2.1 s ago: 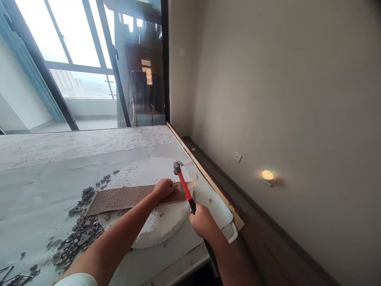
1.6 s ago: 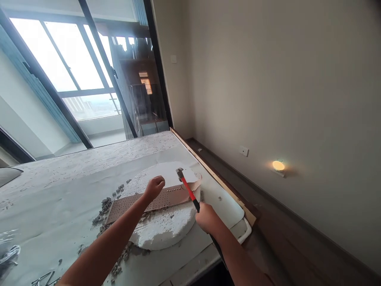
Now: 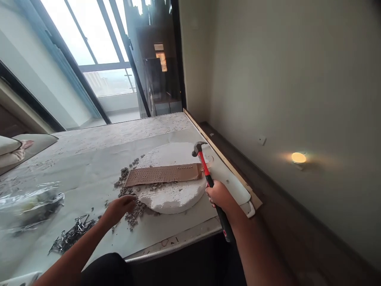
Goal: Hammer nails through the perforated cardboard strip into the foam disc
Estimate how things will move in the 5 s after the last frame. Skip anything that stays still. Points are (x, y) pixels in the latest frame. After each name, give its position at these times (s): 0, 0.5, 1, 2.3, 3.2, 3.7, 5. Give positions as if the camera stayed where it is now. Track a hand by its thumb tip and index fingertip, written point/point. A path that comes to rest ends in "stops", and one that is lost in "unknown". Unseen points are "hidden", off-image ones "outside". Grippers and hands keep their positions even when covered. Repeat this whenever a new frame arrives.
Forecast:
red and black claw hammer: (210, 183) (214, 178) (218, 178) (207, 178) (205, 179) stops
steel nail: (135, 199) (191, 158) (194, 161) (191, 163) (192, 163) hidden hidden
left hand: (135, 203)/(136, 204) (193, 158)/(191, 164) (194, 160)/(190, 166) (193, 164)/(191, 168) (192, 164)/(191, 169) (191, 163)/(192, 168) (191, 168)/(193, 171)
right hand: (204, 190)/(203, 188) (208, 186)/(207, 183) (210, 186)/(210, 184) (207, 187)/(203, 183) (206, 190)/(202, 188) stops

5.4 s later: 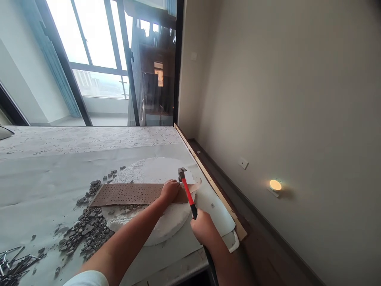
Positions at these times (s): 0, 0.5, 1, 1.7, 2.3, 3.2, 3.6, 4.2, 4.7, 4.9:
red and black claw hammer: (194, 211) (197, 208) (195, 211) (194, 213) (133, 270) (134, 267) stops
small bunch of steel nails: hidden hidden hidden hidden hidden (129, 244) (127, 246) (132, 242) (140, 233) (139, 234)
left hand: (182, 187)/(181, 191) (180, 183)/(179, 189) (180, 186)/(177, 182) (163, 172)/(167, 172) (93, 238)/(102, 245) (129, 243)/(136, 245) (127, 246)/(135, 246) (131, 242)/(139, 242) (139, 236)/(145, 236) (140, 233)/(147, 233)
right hand: (195, 220)/(191, 218) (196, 219)/(192, 217) (195, 221)/(192, 219) (193, 224)/(190, 223) (147, 273)/(143, 266) (162, 190)/(162, 192) (162, 202)/(159, 196) (161, 197)/(160, 195) (162, 187)/(161, 188) (167, 183)/(166, 182)

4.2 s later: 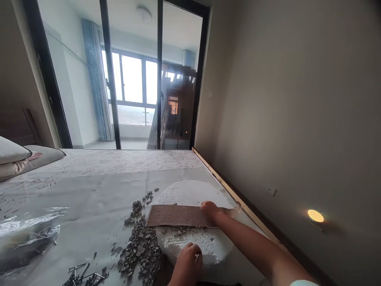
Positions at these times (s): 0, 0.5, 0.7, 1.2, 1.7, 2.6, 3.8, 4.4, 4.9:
small bunch of steel nails: (197, 256) (203, 247) (203, 248) (205, 250) (205, 248) (204, 250) (196, 237) (195, 239) (194, 231)
left hand: (197, 255)/(202, 256) (203, 249)/(208, 251) (205, 246)/(209, 247) (206, 249)/(210, 249) (206, 250)/(209, 248) (205, 253)/(207, 249) (198, 235)/(201, 244) (198, 236)/(202, 244) (197, 229)/(199, 234)
right hand: (208, 215)/(205, 213) (207, 205)/(204, 206) (209, 202)/(207, 201) (217, 200)/(217, 196) (210, 210)/(209, 212) (207, 208)/(207, 208) (211, 213)/(211, 214) (210, 208)/(210, 208) (205, 229)/(204, 231)

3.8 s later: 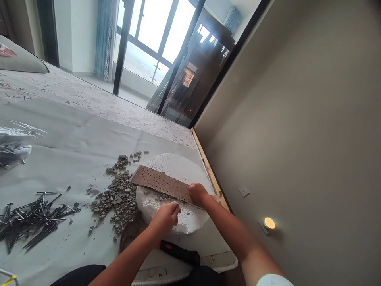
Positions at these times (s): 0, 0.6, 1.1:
left hand: (179, 208)/(180, 216) (179, 209)/(180, 216) (182, 203)/(182, 208)
right hand: (193, 192)/(191, 193) (193, 188)/(193, 188) (188, 204)/(186, 206)

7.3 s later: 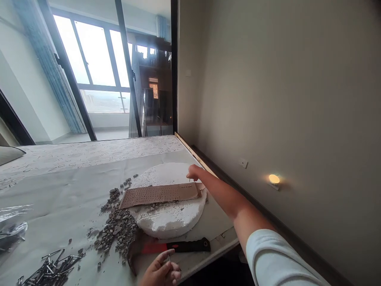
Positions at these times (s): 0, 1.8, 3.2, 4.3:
small bunch of steel nails: (168, 259) (170, 273) (175, 249) (173, 271)
left hand: (173, 259)/(173, 250) (173, 273)/(169, 266) (179, 245)/(177, 238) (175, 263)/(175, 259)
right hand: (187, 179)/(189, 180) (193, 191)/(193, 187) (185, 183)/(186, 178) (190, 195)/(190, 190)

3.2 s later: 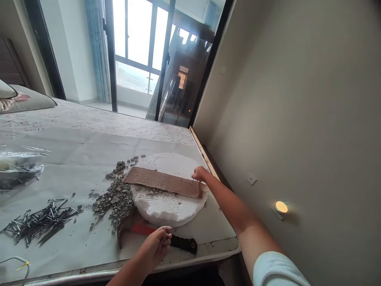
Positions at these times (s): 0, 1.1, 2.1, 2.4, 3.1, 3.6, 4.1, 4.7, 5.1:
small bunch of steel nails: (164, 238) (155, 256) hidden hidden hidden hidden hidden hidden hidden
left hand: (169, 235)/(168, 228) (159, 250)/(161, 246) (178, 194)/(181, 191) (184, 193)/(185, 187) (186, 194)/(186, 190) (185, 195)/(186, 189) (185, 193)/(185, 187) stops
right hand: (189, 177)/(191, 173) (190, 190)/(191, 185) (190, 186)/(192, 184) (193, 187)/(192, 186) unknown

